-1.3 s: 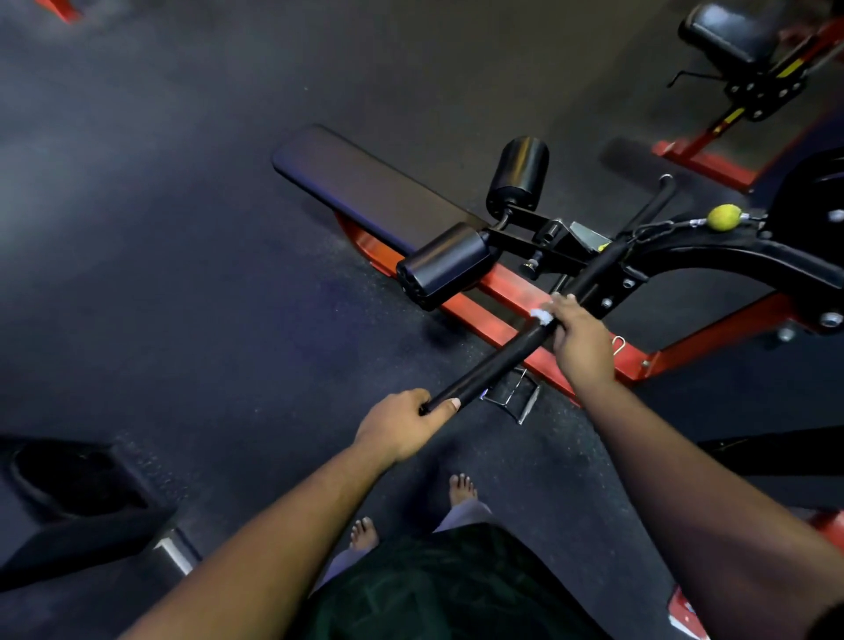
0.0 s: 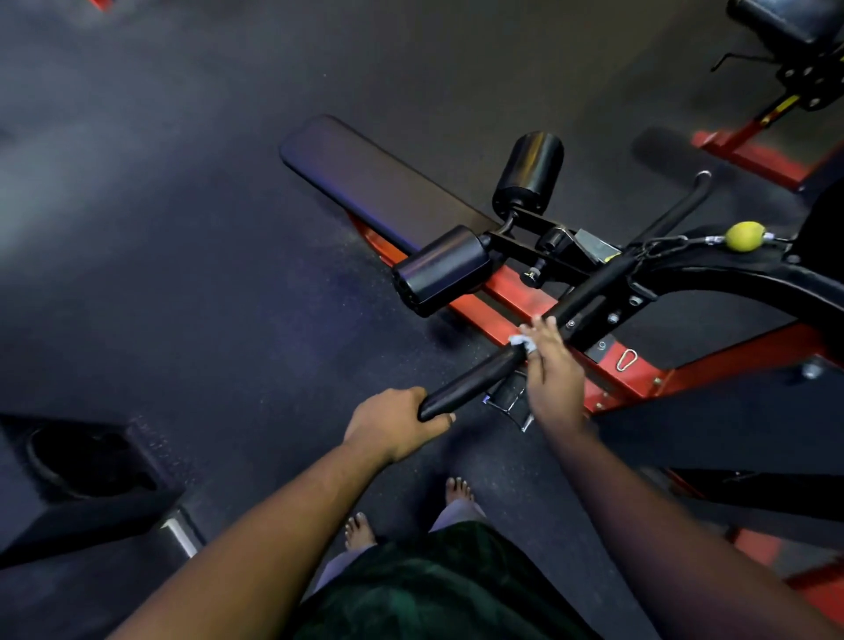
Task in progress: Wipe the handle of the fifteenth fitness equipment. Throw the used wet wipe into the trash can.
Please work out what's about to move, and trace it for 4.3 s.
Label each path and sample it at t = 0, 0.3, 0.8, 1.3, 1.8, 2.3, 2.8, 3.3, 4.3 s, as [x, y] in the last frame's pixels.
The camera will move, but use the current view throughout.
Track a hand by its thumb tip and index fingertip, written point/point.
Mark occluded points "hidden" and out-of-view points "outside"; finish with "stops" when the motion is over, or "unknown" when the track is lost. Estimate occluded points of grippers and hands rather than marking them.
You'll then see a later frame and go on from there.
white wet wipe: [522, 343] [579, 292] [547, 320] [602, 261] [500, 353] [483, 391] [346, 397] [187, 312] outside
black lat pulldown bar: [584, 293] [591, 285] [592, 280] [591, 281] [588, 300] [545, 337] [510, 334] hidden hidden
left hand: [451, 414]/[425, 412] [448, 411]/[423, 410] [448, 411]/[424, 407] [452, 420]/[431, 417] [457, 438]/[432, 434] [440, 464]/[433, 439] [316, 437]/[317, 393] [131, 353]/[124, 325] outside
right hand: [537, 350]/[525, 327] [591, 311]/[573, 287] [563, 337]/[552, 306] [609, 266]/[612, 268] [511, 359]/[509, 350] [494, 407]/[489, 385] [358, 399]/[354, 396] [194, 307]/[194, 308] outside

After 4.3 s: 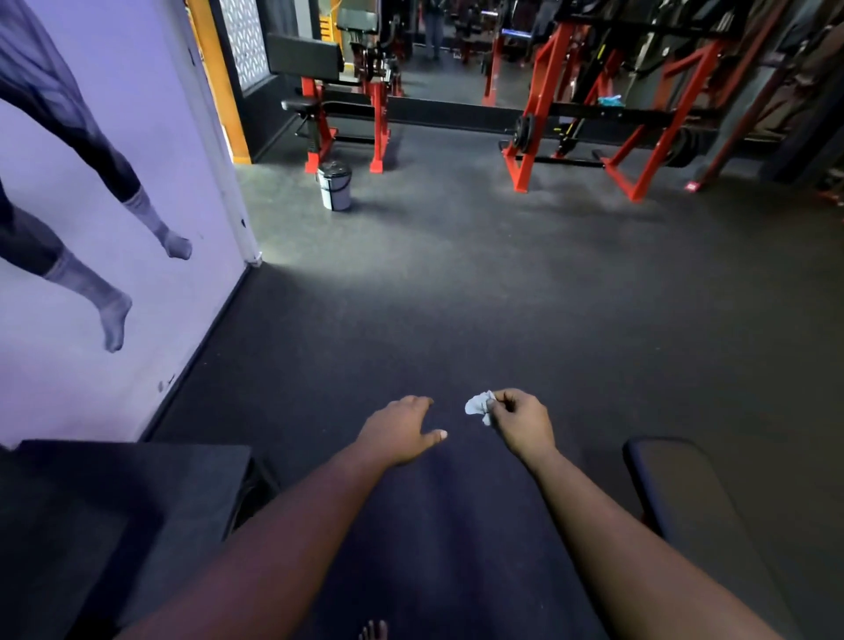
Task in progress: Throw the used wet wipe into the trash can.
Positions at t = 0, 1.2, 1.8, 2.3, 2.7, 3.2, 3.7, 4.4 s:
white wet wipe: [480, 405] [458, 223] [460, 177] [454, 142] [444, 116] [438, 102] [412, 95] [373, 90]
left hand: [445, 431]/[429, 398] [439, 228]/[428, 224] [445, 175]/[437, 173] [446, 143]/[437, 142] [433, 120]/[425, 121] [430, 107]/[421, 108] [406, 100]/[398, 104] [372, 93]/[364, 99]
right hand: [492, 404]/[486, 410] [463, 222]/[462, 225] [465, 175]/[463, 177] [457, 140]/[455, 142] [447, 114]/[446, 116] [442, 100]/[440, 102] [414, 92]/[413, 95] [373, 87]/[372, 89]

